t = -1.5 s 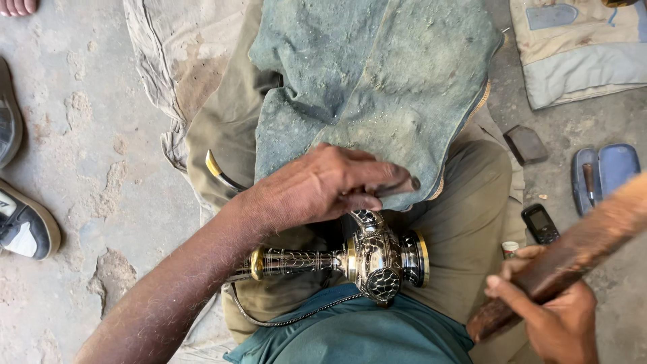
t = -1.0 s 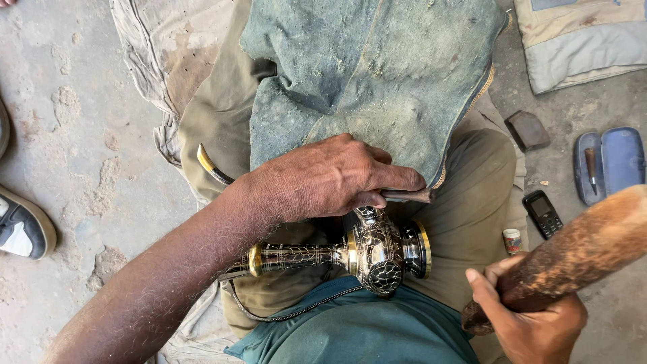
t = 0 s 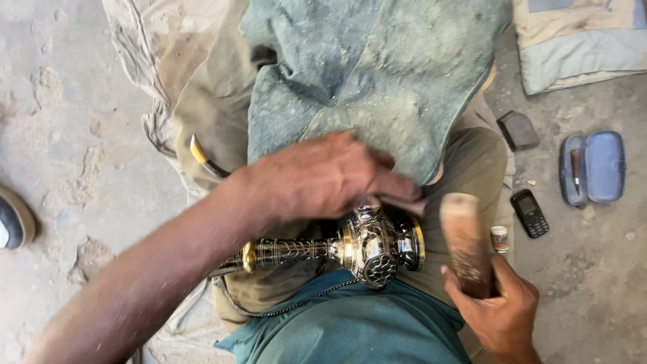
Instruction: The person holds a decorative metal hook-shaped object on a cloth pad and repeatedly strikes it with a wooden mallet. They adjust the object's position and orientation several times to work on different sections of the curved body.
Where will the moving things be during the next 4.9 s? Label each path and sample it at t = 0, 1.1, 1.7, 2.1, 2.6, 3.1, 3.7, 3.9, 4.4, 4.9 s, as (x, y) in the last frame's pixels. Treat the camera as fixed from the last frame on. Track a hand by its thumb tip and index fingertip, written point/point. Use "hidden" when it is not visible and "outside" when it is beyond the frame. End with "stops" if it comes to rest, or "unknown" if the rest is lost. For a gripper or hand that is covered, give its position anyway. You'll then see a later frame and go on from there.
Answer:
ornate black and gold metal ewer: (358, 248) (362, 243) (367, 189) (371, 137) (379, 44) stops
small metal chisel: (399, 202) hidden hidden hidden (262, 250) hidden hidden hidden hidden (219, 83)
white knotted rope: hidden hidden hidden hidden hidden hidden (378, 208) (404, 225) (331, 134) (334, 94)
left hand: (371, 176)/(430, 200) (247, 232)/(214, 204) unknown
right hand: (449, 278)/(475, 274) (412, 251)/(419, 207) (439, 209)/(469, 164) (404, 200)/(423, 166) (392, 166)/(389, 160) (398, 148)/(407, 117) (428, 177)/(426, 165) (486, 201)/(492, 190) (402, 183)/(393, 178) (395, 145)/(420, 112)

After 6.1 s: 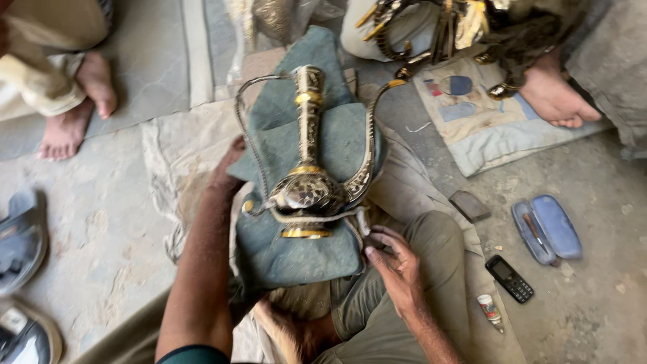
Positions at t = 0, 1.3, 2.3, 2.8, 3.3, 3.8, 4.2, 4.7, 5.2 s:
ornate black and gold metal ewer: (306, 183) (306, 183) (314, 210) (322, 214) (335, 220) (319, 204) (323, 217) (320, 213) (320, 213)
small metal chisel: hidden (232, 240) (238, 233) (248, 247) (252, 213) (228, 225) (265, 244) (274, 228) (287, 206)
white knotted rope: (311, 218) (315, 252) (319, 252) (323, 256) (315, 259) (306, 251) stops
left hand: (273, 140)/(285, 122) (254, 219)/(270, 215) (256, 211)/(262, 206) (258, 223)/(256, 210) (286, 226)/(268, 182) (256, 201)/(258, 194) (281, 216)/(281, 229) (252, 239)/(253, 222) (300, 232)/(298, 221)
right hand: (369, 250)/(371, 234) (371, 263)/(365, 248) (323, 277)/(360, 238) (372, 299)/(393, 251) (393, 218)/(396, 195) (401, 199)/(402, 191) (383, 203)/(385, 218) (454, 274)/(455, 268) (473, 281)/(483, 275)

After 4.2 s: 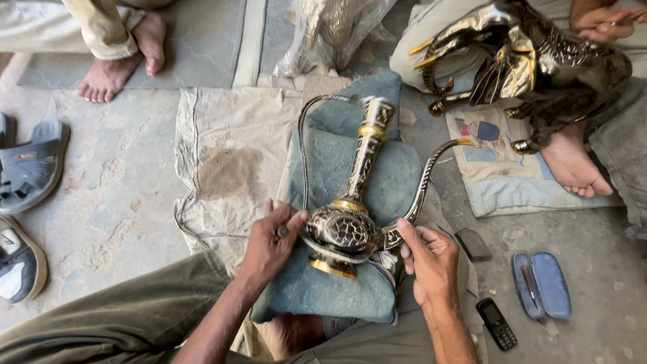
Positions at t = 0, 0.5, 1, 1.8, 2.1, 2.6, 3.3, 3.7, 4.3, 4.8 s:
wooden stick mallet: hidden hidden (475, 337) (547, 232) (525, 205) (430, 202) (536, 192) (544, 183) (549, 188) (477, 224)
small metal chisel: (282, 232) (300, 217) (323, 198) (358, 204) (363, 205) (365, 210) (366, 211) (367, 211) (368, 207) (368, 212)
left hand: (305, 209)/(299, 221) (283, 220)/(287, 205) (331, 225)/(330, 215) (359, 227)/(368, 193) (359, 230)/(367, 197) (357, 231)/(367, 201) (359, 231)/(368, 201) (359, 232)/(370, 201) stops
right hand: (401, 222)/(399, 237) (444, 310)/(445, 305) (460, 322)/(469, 318) (475, 281)/(487, 262) (498, 251)/(503, 225) (471, 226)/(464, 191) (488, 221)/(492, 192) (499, 239)/(508, 211) (505, 253)/(508, 211) (500, 255)/(502, 218)

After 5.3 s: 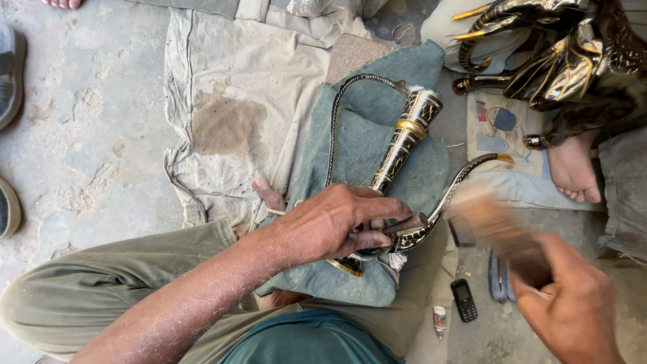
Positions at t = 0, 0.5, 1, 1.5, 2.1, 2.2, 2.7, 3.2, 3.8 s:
wooden stick mallet: (503, 233) (534, 228) (486, 239) (566, 223) (508, 230) (541, 220) (544, 226) (543, 220) (497, 237)
right hand: (505, 266)/(519, 239) (505, 267)/(519, 243) (503, 263)/(512, 238) (498, 262)/(507, 236) (498, 260)/(509, 235) (497, 263)/(505, 238) (504, 263)/(517, 238) (499, 261)/(509, 236) (508, 269)/(522, 252)

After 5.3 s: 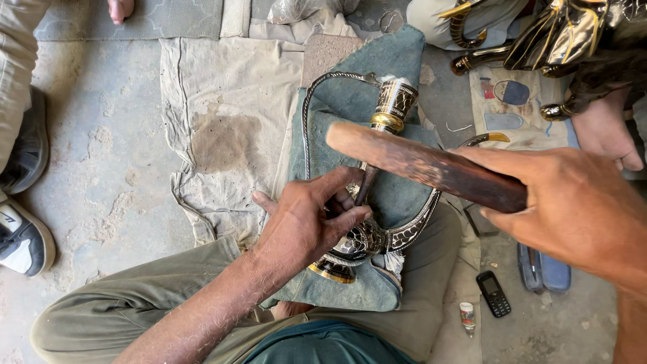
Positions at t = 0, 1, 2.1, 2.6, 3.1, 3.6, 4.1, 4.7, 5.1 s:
wooden stick mallet: (430, 167) (421, 152) (472, 205) (559, 200) (505, 234) (527, 219) (505, 221) (500, 230) (539, 221)
small metal chisel: (365, 186) (369, 190) (379, 196) (385, 199) (385, 203) (390, 203) stops
left hand: (364, 215)/(359, 184) (368, 220)/(373, 180) (372, 225)/(385, 184) (374, 228)/(393, 186) (375, 232)/(400, 190) stops
right hand: (471, 201)/(464, 142) (461, 208)/(459, 141) (496, 244)/(497, 182) (521, 268)/(537, 243) (516, 274)/(530, 243) (511, 281)/(521, 233) (504, 277)/(522, 231) (510, 275)/(526, 240) (523, 280)/(535, 245)

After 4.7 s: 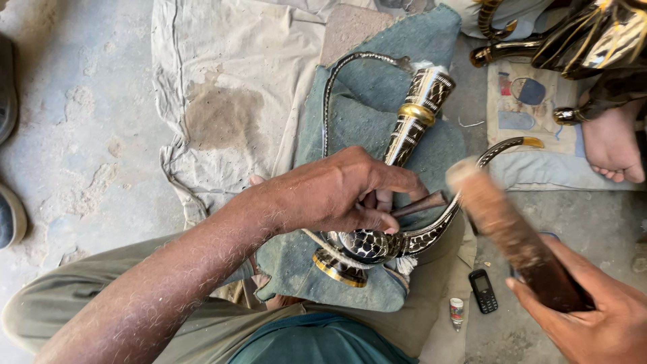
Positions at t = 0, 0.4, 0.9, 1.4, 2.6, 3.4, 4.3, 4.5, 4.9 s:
wooden stick mallet: (514, 238) (553, 231) (564, 345) (577, 234) (495, 257) (553, 261) (587, 277) (544, 246) (556, 247)
small metal chisel: (417, 206) (417, 205) (428, 218) (429, 217) (432, 229) (436, 233) stops
left hand: (400, 235)/(428, 202) (401, 233)/(427, 198) (415, 245)/(442, 201) (414, 244)/(441, 206) (411, 250)/(450, 217) (415, 252)/(449, 224) (415, 253)/(445, 215) (417, 255)/(452, 221) (422, 258)/(458, 220)
right hand: (520, 284)/(540, 250) (529, 288)/(546, 255) (440, 303)/(459, 302) (488, 285)/(502, 270) (506, 300)/(517, 276) (506, 304)/(517, 277) (515, 296)/(533, 271) (520, 305)/(529, 274) (520, 305)/(529, 283)

